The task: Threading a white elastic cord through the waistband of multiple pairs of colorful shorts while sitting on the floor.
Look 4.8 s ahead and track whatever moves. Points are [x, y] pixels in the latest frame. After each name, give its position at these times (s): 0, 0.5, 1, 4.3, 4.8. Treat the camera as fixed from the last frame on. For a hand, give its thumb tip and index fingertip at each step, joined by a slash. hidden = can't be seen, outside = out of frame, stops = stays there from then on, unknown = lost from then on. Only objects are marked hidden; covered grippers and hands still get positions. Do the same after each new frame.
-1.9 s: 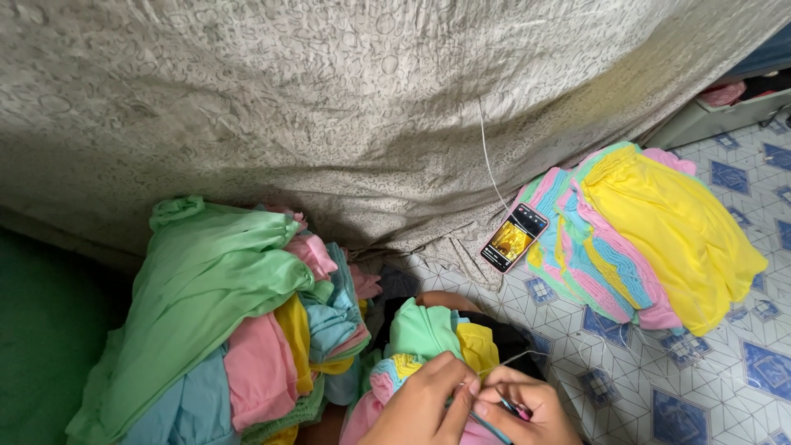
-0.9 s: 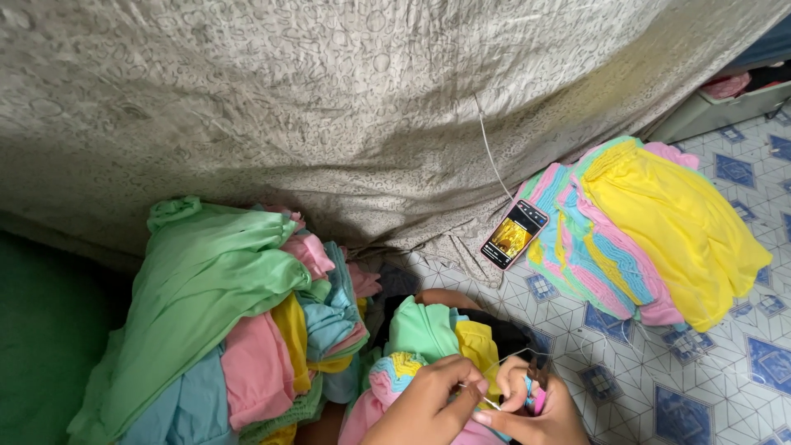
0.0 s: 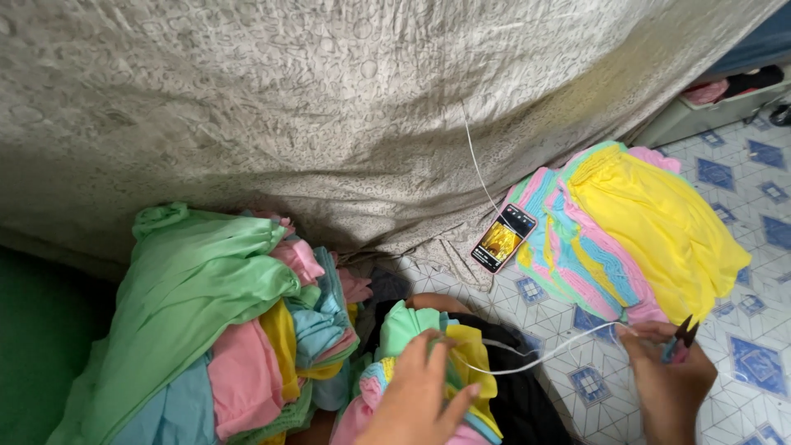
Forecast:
stack of pastel shorts: [418, 371] [429, 378] [421, 383] [622, 200] [619, 213]
pink and blue thread snips: [679, 342] [700, 303] [586, 379] [648, 212] [675, 266]
white elastic cord: [534, 362] [508, 357] [519, 364] [473, 325] [473, 325]
left hand: [483, 386]/[460, 345] [401, 420]/[408, 356] [414, 406]/[391, 367] unknown
right hand: [618, 330]/[637, 328] [667, 304]/[679, 307] [544, 382]/[590, 400] [607, 196]/[669, 222] [642, 244]/[664, 255]

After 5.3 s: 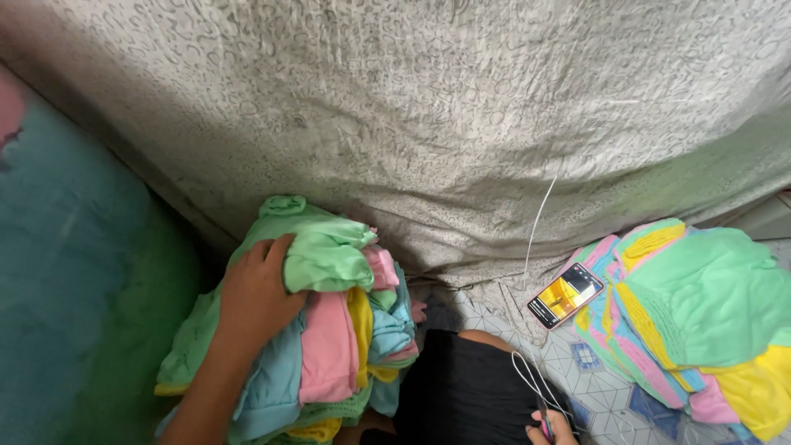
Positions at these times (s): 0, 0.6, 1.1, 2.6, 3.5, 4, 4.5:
stack of pastel shorts: [278, 278] [253, 247] [239, 240] [226, 282] [461, 284] [493, 264] [548, 379]
pink and blue thread snips: [652, 391] [541, 425] [541, 410] hidden [562, 440] stops
white elastic cord: [531, 377] [531, 377] [531, 377] [528, 377] [556, 399] stops
left hand: [304, 291]/[290, 239] [235, 238]/[245, 237] [219, 229]/[229, 212] [175, 285]/[149, 288] [450, 254]/[477, 256] [337, 230]/[485, 232] [524, 384]/[526, 321]

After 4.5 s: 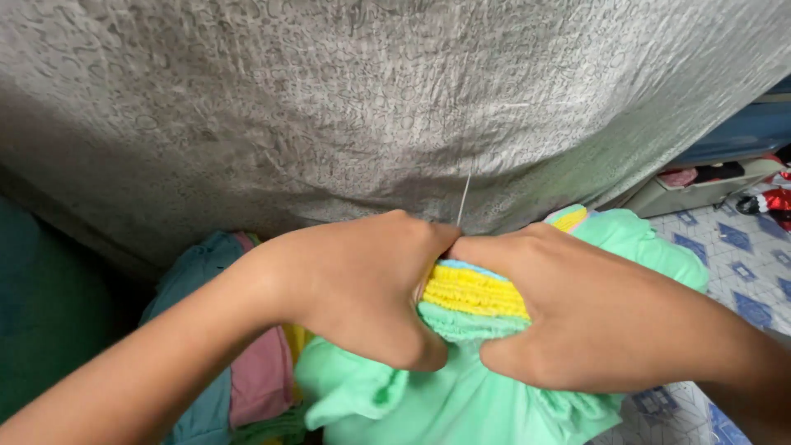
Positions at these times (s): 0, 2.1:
stack of pastel shorts: [457, 346] [399, 414]
left hand: [431, 351]/[435, 297] [373, 436]/[374, 416]

